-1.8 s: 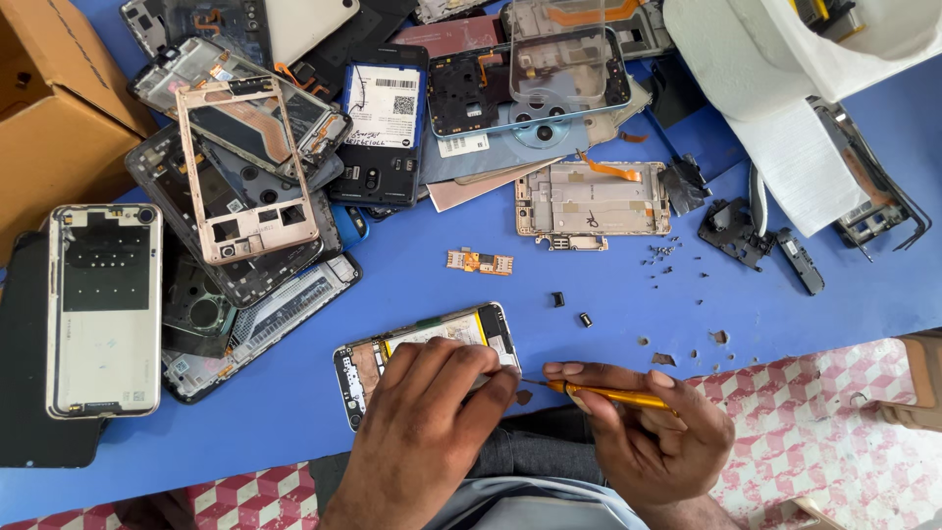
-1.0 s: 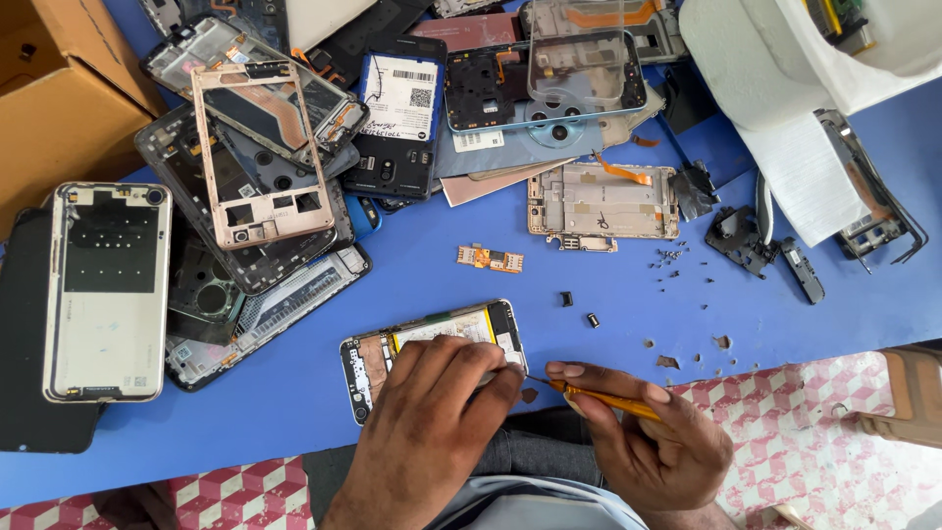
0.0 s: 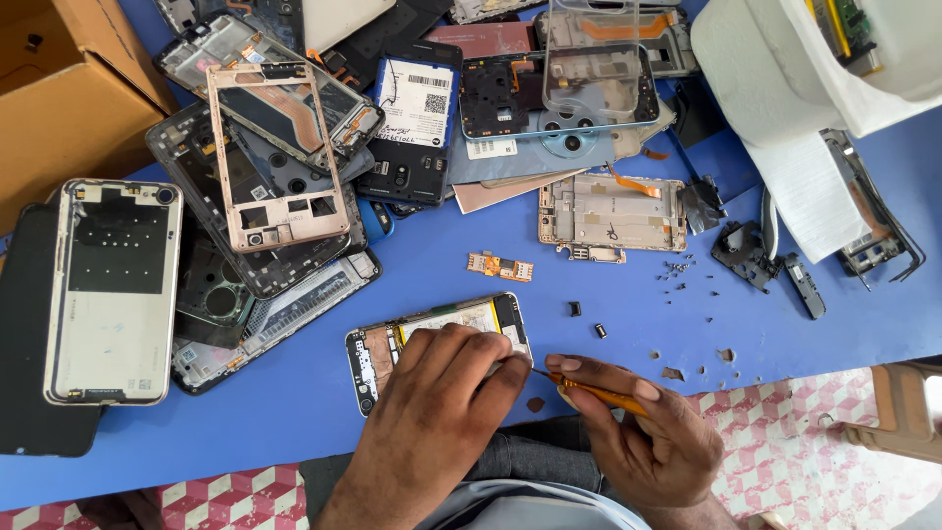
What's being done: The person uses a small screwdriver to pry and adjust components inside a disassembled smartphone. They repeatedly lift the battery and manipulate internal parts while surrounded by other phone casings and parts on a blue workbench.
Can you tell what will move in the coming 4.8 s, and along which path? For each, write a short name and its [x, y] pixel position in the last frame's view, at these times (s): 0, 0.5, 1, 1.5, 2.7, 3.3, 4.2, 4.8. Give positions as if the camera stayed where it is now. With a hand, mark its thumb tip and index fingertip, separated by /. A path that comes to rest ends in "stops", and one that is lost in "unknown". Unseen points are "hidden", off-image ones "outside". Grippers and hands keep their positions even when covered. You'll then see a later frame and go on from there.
small gold screwdriver: [596, 392] [599, 379] [605, 374] [620, 367] [626, 351] [627, 347] [596, 319] [587, 319]
left hand: [504, 398]/[518, 362] [537, 390]/[517, 352] [529, 367]/[521, 340] [527, 364]/[521, 338] [523, 351]/[514, 336] [521, 352]/[514, 338] [525, 394]/[509, 371] [513, 396]/[512, 368]
right hand: [578, 396]/[641, 358] [583, 380]/[646, 345] [590, 371]/[651, 339] [609, 361]/[679, 337] [620, 349]/[675, 314] [624, 345]/[680, 309] [590, 320]/[633, 271] [580, 321]/[620, 267]

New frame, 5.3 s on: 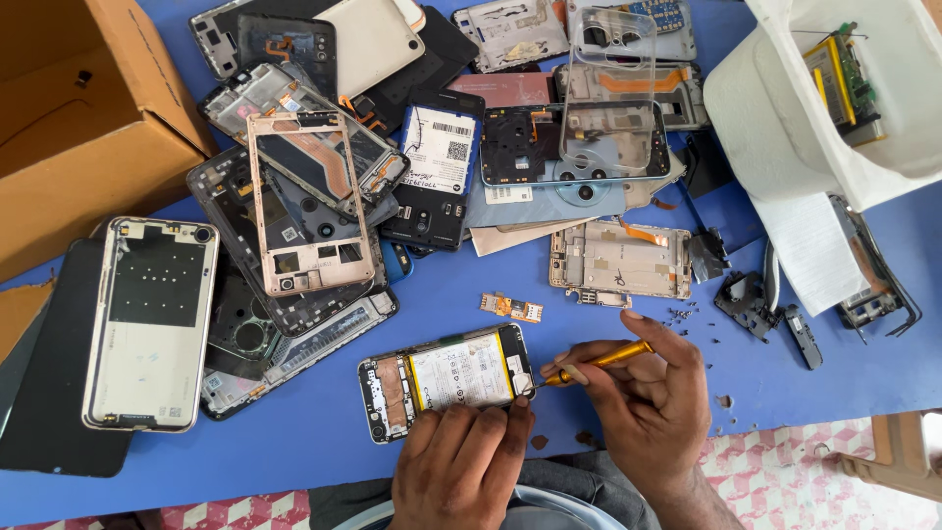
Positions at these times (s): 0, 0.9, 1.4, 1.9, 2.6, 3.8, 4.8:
small gold screwdriver: [596, 362] [596, 366] [597, 368] [599, 370] [603, 373] [604, 377] [607, 384]
left hand: [521, 436]/[518, 403] [528, 431]/[514, 409] [525, 434]/[516, 406] [532, 434]/[521, 407] [532, 440]/[524, 406] [519, 417]/[519, 395] [522, 411]/[521, 394]
right hand: [590, 363]/[630, 318] [589, 367]/[634, 322] [592, 368]/[634, 321] [595, 370]/[640, 325] [599, 374]/[646, 332] [599, 378]/[652, 336] [601, 380]/[655, 347]

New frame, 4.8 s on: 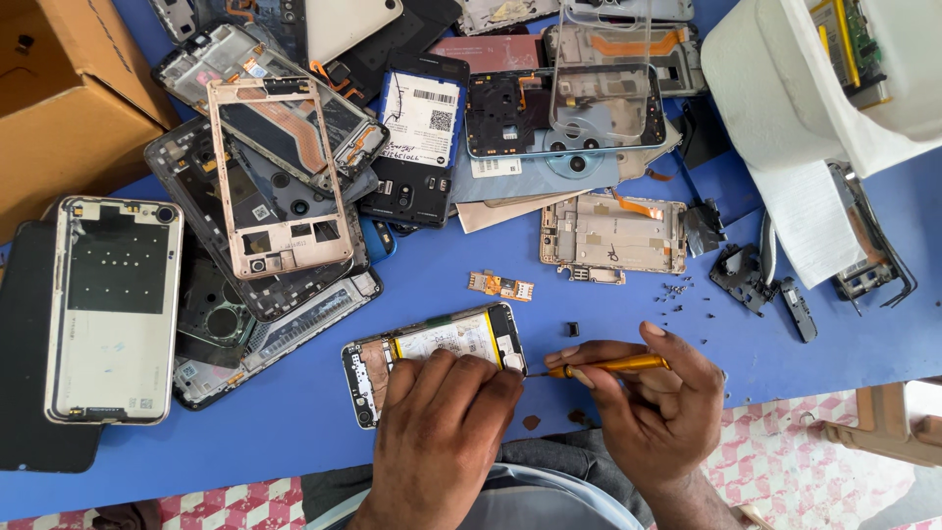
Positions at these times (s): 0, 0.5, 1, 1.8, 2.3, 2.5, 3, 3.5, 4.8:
small gold screwdriver: [601, 367] [598, 373] [594, 377] [597, 376] [575, 407] [559, 412] [552, 408] [543, 392] [551, 412]
opened smartphone with yellow-edged battery: [433, 365] [433, 364] [433, 364] [434, 363] [435, 364] [432, 366] [424, 367] [420, 372] [416, 376]
left hand: [513, 396]/[512, 378] [511, 399]/[511, 376] [509, 403]/[510, 380] [511, 402]/[508, 380] [514, 407]/[512, 378] [510, 404]/[509, 379] [502, 407]/[501, 383] [504, 407]/[496, 382] [442, 432]/[425, 374]
right hand: [594, 363]/[652, 329] [590, 372]/[651, 336] [583, 376]/[645, 342] [595, 374]/[653, 346] [545, 405]/[595, 372] [535, 414]/[571, 395] [523, 397]/[549, 384] [527, 394]/[552, 370] [487, 403]/[529, 375]

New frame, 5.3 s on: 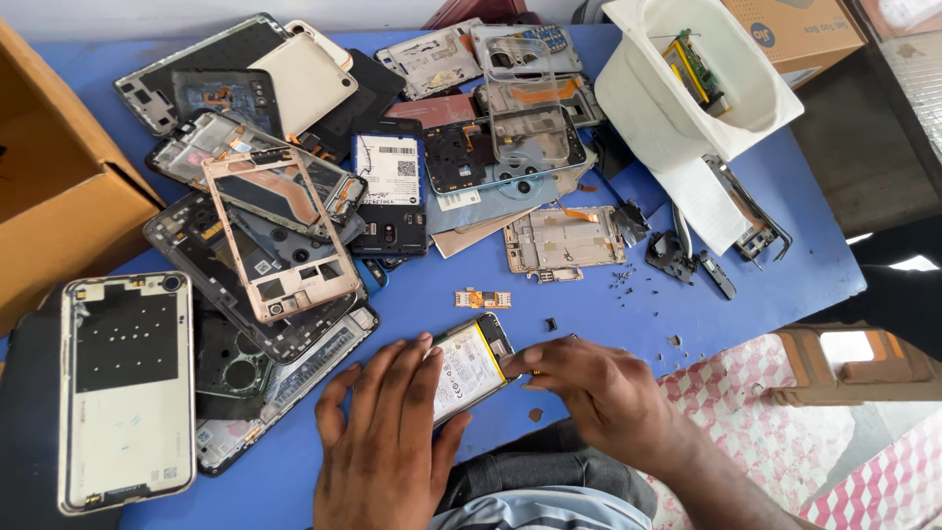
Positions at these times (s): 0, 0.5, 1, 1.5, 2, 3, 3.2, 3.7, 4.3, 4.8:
small gold screwdriver: [553, 368] [552, 361] [554, 340] [557, 363] [548, 367] [546, 361] [549, 359] [554, 359] [622, 336] [710, 318]
opened smartphone with yellow-edged battery: [434, 381] [439, 377] [435, 375] [439, 374] [439, 379] [438, 383] [440, 382] [445, 384] [458, 387] [466, 378]
left hand: [464, 419]/[430, 356] [462, 418]/[428, 351] [459, 416]/[429, 343] [460, 414]/[430, 343] [461, 413]/[430, 343] [462, 413]/[427, 340] [463, 411]/[428, 339] [467, 410]/[428, 346] [471, 417]/[430, 346] [520, 443]/[511, 374]
right hand: [540, 379]/[539, 354] [526, 399]/[544, 356] [518, 364]/[533, 333] [518, 375]/[547, 348] [544, 367]/[534, 357] [546, 360]/[538, 342] [548, 358]/[547, 332] [545, 353]/[537, 336] [601, 334]/[646, 277] [693, 317]/[749, 278]

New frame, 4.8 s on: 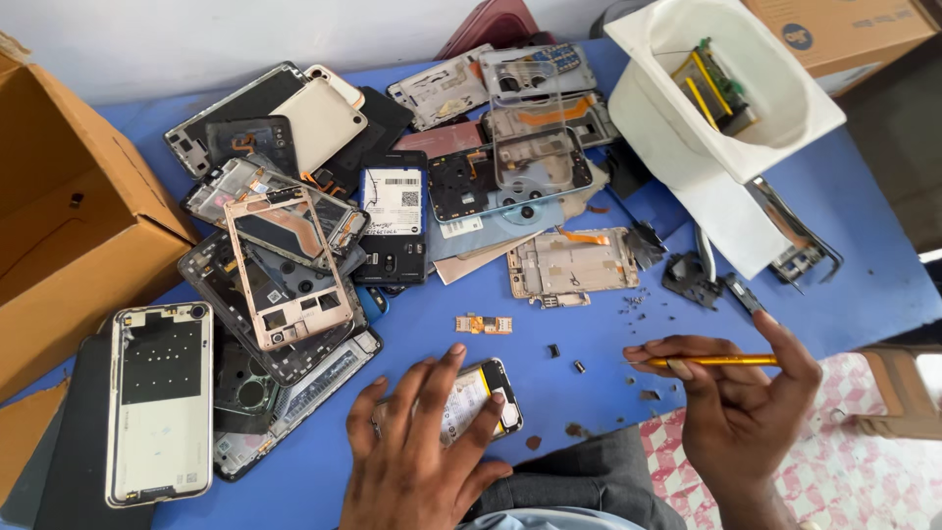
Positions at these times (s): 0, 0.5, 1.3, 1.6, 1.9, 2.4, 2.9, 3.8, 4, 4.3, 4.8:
small gold screwdriver: [712, 361] [728, 341] [738, 335] [738, 326] [738, 320] [740, 289] [741, 287] [728, 290] [731, 290] [746, 295] [752, 346]
opened smartphone with yellow-edged battery: [445, 411] [449, 406] [459, 412] [461, 412] [459, 409] [466, 407] [455, 413] [441, 427] stops
left hand: [508, 475]/[499, 406] [510, 451]/[502, 399] [516, 444]/[504, 375] [521, 447]/[507, 382] [518, 448]/[503, 378] [536, 440]/[508, 378] [543, 437]/[520, 396] [566, 429]/[552, 385] [589, 410]/[579, 364] [633, 362]/[636, 324] [638, 391]/[632, 358]
right hand: [695, 358]/[755, 320] [711, 336]/[772, 304] [731, 331]/[784, 302] [724, 324]/[781, 289] [726, 311]/[779, 277] [728, 289]/[775, 247] [719, 285]/[767, 244] [712, 287]/[756, 253] [713, 286]/[758, 256] [724, 293]/[777, 259] [739, 348]/[801, 292]

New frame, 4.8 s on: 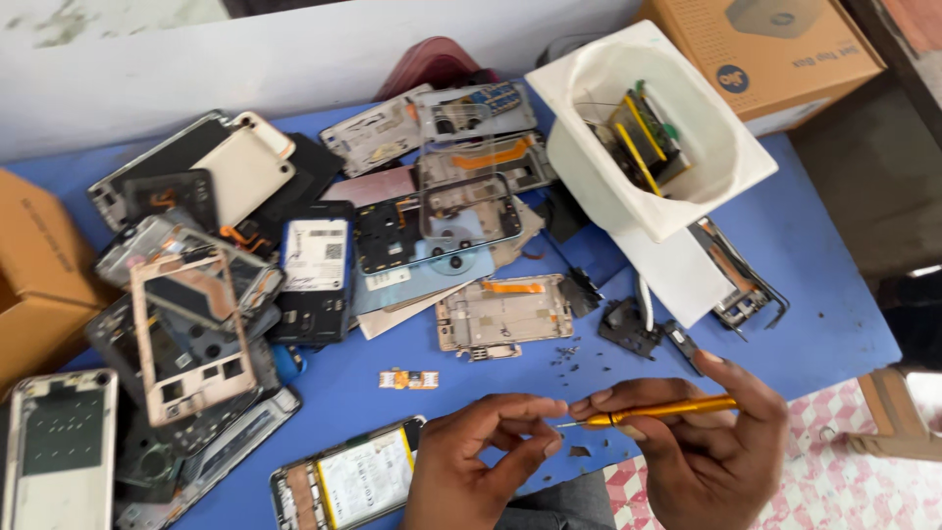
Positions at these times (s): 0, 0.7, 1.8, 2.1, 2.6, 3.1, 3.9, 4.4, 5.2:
small gold screwdriver: [651, 412] [580, 447] [490, 467] [493, 466] [503, 465] [557, 457] [548, 433] [537, 468] [490, 454]
left hand: [550, 448]/[549, 410] [419, 424]/[459, 411] [345, 417]/[420, 367] [350, 418]/[421, 369] [382, 415]/[442, 365] [450, 425]/[490, 367] [378, 435]/[454, 341] [322, 468]/[433, 357] [266, 462]/[390, 402]
right hand: [639, 413]/[702, 355] [567, 451]/[643, 385] [477, 471]/[525, 430] [482, 469]/[531, 428] [490, 470]/[539, 430] [537, 459]/[603, 418] [533, 433]/[581, 389] [524, 461]/[580, 429] [479, 455]/[502, 409]

